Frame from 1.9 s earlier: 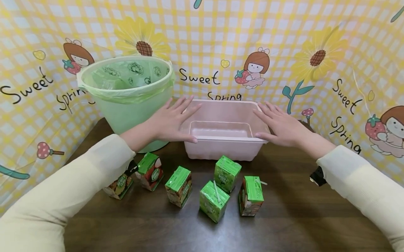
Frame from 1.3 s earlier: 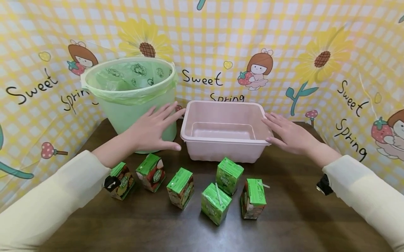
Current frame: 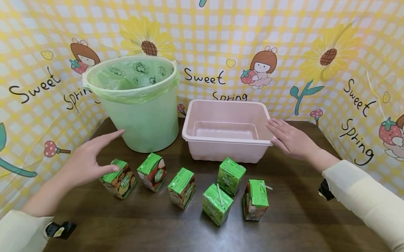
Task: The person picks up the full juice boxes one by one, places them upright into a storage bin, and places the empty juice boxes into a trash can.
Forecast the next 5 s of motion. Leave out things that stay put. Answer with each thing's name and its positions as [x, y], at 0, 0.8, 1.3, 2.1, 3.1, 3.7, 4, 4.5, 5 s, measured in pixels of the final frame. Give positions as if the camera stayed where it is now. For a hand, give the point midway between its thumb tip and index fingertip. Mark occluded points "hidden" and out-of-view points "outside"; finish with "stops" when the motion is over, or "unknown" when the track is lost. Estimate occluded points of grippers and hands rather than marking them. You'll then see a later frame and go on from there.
pineapple juice box with green top: [119, 180] [119, 180] [119, 180] [118, 177] [116, 171] [110, 160] [116, 155] [136, 143] [166, 132]
left hand: [120, 150] [112, 164] [116, 168] [116, 173] [112, 162] [106, 151] [110, 144] [128, 131] [158, 117]

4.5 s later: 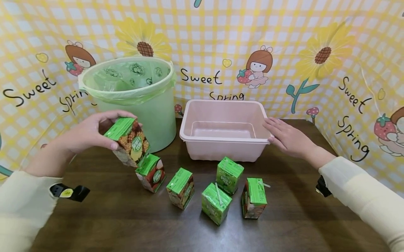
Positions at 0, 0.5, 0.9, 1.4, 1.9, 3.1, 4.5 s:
pineapple juice box with green top: [128, 141] [159, 129] [182, 119] [208, 113] [225, 109] [247, 122] [247, 128]
left hand: [124, 132] [155, 117] [179, 106] [207, 102] [224, 99] [246, 115] [246, 126]

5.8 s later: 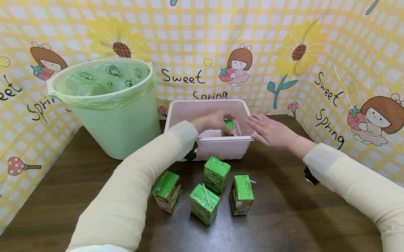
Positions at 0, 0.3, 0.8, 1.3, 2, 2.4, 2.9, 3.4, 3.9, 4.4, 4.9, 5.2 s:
left hand: [228, 126] [229, 124] [224, 116] [214, 109] [192, 113] [173, 126] [145, 144] [129, 162] [130, 170] [133, 172] stops

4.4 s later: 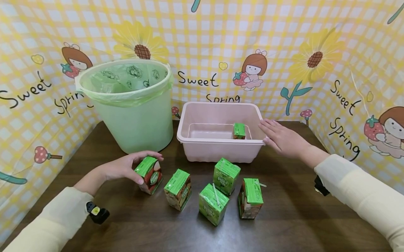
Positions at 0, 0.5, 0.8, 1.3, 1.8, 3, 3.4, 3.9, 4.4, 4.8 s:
red apple juice box with green top: [149, 176] [149, 176] [150, 177] [149, 173] [150, 161] [172, 120] [190, 108] [211, 110] [221, 117] [222, 122]
left hand: [147, 168] [147, 169] [148, 170] [147, 164] [147, 153] [170, 107] [190, 96] [211, 99] [221, 108] [225, 114]

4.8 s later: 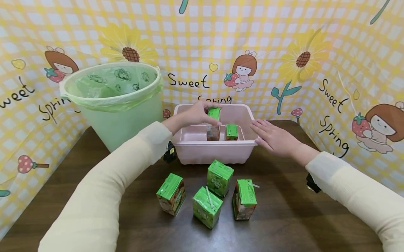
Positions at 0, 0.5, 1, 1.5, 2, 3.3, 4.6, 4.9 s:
red apple juice box with green top: [213, 124] [214, 128] [214, 130] [213, 132] stops
left hand: [216, 115] [216, 123] [216, 127] [213, 131] [212, 133] [210, 128] [200, 123] [190, 129]

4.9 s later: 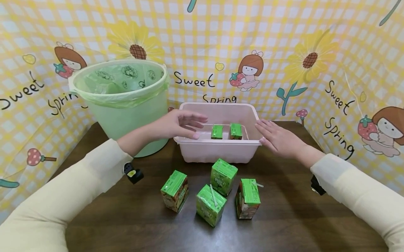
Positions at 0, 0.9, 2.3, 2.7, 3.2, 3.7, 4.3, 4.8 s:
orange juice box with green top: [175, 191] [175, 191] [176, 192] [176, 192] [176, 191] [177, 187] [178, 167] [183, 143]
left hand: [196, 127] [179, 166] [175, 185] [175, 186] [176, 184] [176, 179] [176, 159] [181, 134]

